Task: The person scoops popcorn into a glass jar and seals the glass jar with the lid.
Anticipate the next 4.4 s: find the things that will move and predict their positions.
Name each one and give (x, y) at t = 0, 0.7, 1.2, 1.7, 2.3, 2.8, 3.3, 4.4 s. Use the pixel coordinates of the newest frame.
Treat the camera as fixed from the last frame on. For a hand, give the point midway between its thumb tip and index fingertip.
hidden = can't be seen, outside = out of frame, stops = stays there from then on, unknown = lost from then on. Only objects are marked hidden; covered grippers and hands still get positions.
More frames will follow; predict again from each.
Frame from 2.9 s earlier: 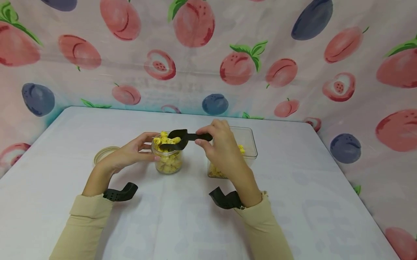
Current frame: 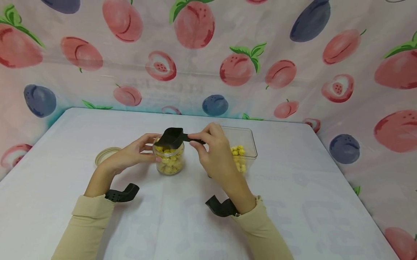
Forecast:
black plastic scoop: (177, 138) (192, 137) (178, 126) (182, 134) (188, 134) (219, 122) (249, 119) (240, 141)
right hand: (192, 139) (205, 139) (195, 130) (198, 141) (204, 140) (237, 129) (268, 128) (258, 136)

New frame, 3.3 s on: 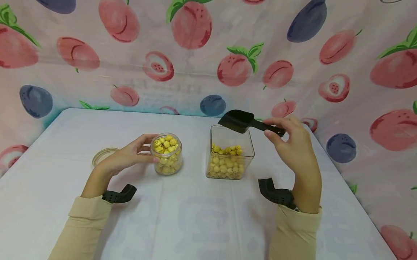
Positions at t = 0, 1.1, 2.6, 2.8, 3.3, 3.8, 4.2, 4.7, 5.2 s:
black plastic scoop: (244, 121) (238, 143) stops
right hand: (265, 128) (255, 136) (240, 124) (228, 125) (195, 134) (174, 148) (174, 151) (175, 152) (171, 154)

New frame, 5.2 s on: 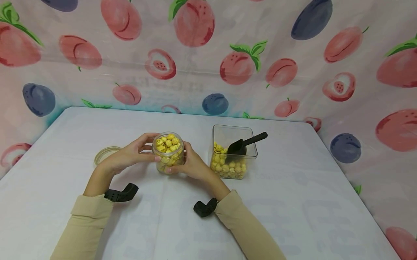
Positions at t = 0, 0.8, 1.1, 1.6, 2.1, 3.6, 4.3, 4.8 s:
round beige jar lid: (106, 155) (106, 155) (106, 155) (106, 155) (108, 158) (125, 145) (130, 144) (130, 139)
left hand: (163, 147) (149, 140) (133, 138) (118, 149) (112, 159) (129, 146) (137, 144) (144, 138)

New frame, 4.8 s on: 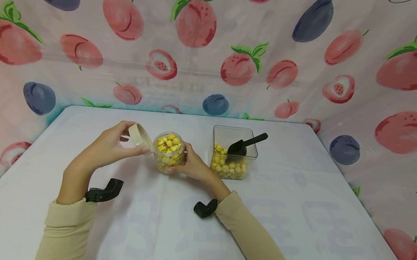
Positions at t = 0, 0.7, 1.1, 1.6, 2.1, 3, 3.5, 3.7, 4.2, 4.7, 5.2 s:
round beige jar lid: (141, 139) (156, 135) (162, 137) (168, 144) stops
left hand: (144, 138) (162, 132) (169, 133) (177, 141) (178, 143) (179, 141) (179, 143) (178, 142) (179, 141) (179, 142) (175, 141)

